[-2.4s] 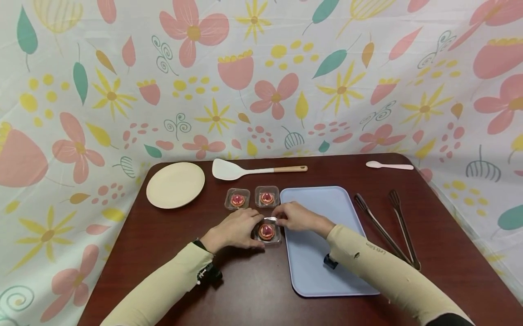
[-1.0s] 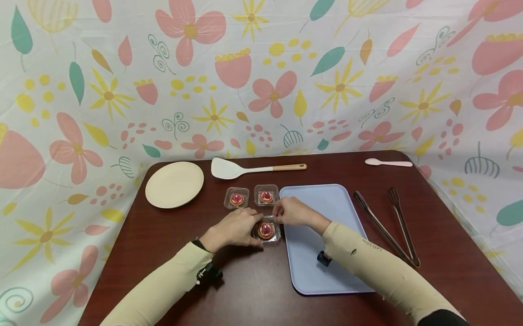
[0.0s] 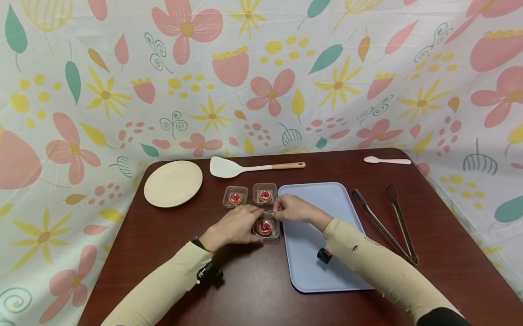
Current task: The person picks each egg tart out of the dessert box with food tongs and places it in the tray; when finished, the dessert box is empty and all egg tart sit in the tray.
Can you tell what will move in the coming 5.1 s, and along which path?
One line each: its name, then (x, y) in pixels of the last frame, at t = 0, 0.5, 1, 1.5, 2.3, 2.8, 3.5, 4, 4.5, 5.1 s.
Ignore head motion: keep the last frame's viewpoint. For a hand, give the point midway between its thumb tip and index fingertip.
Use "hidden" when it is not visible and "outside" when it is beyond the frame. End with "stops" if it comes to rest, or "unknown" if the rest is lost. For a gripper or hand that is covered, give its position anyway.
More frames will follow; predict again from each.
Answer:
left hand: (272, 225) (271, 222) (271, 222) (272, 221) (272, 216) (272, 215) (274, 217) (274, 219) (275, 226) (276, 234)
right hand: (285, 216) (286, 213) (285, 211) (285, 210) (282, 208) (282, 214) (283, 216) (283, 216) (283, 221) (283, 231)

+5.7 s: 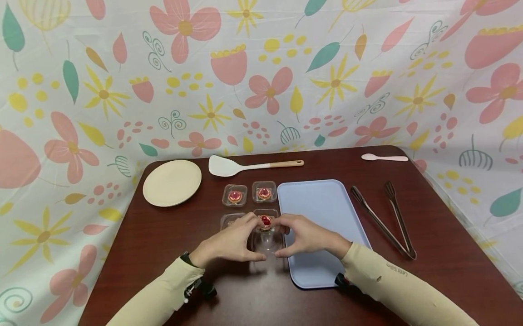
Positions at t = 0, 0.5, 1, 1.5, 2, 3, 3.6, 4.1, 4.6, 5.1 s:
left hand: (274, 242) (275, 246) (274, 247) (275, 248) (274, 248) (271, 239) (269, 215) (270, 199) (269, 190) (271, 187)
right hand: (280, 240) (281, 242) (280, 245) (280, 248) (280, 247) (281, 226) (280, 203) (281, 188) (281, 181) (280, 180)

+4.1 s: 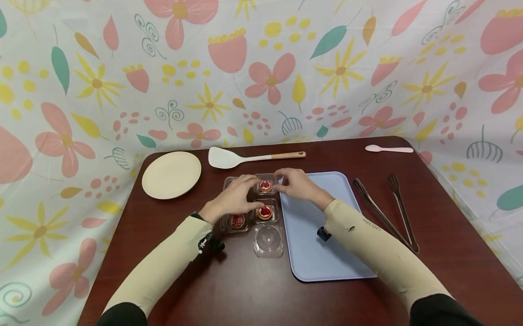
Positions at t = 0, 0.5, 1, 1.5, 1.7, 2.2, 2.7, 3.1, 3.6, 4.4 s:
left hand: (271, 193) (270, 184) (272, 181) stops

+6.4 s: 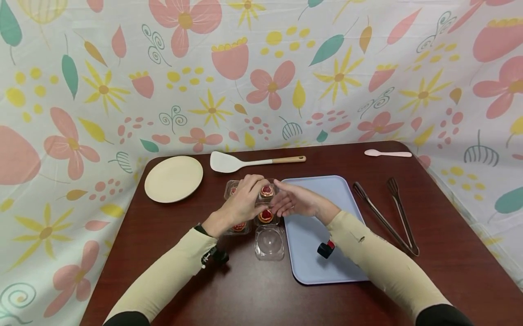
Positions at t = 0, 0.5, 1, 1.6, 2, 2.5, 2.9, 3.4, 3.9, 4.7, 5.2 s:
clear plastic domed lid: (266, 193) (265, 196) (266, 212) (269, 236) (272, 251) (274, 264) (274, 270) stops
left hand: (276, 196) (277, 198) (276, 208) (279, 238) (280, 254) (281, 265) (282, 271) (282, 273) (281, 274) (271, 252) (259, 233)
right hand: (281, 193) (282, 197) (285, 204) (286, 236) (285, 253) (285, 265) (285, 269) (285, 272) (284, 273) (277, 240) (265, 218)

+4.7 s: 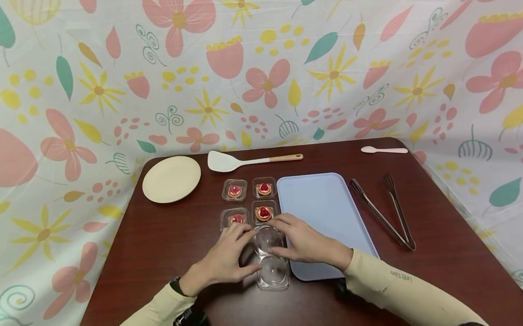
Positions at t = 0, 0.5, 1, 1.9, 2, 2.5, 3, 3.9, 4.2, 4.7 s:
left hand: (269, 249) (257, 231) (249, 219) (246, 218) (246, 218) (246, 219) (246, 219) (245, 218) stops
right hand: (275, 237) (263, 216) (253, 206) stops

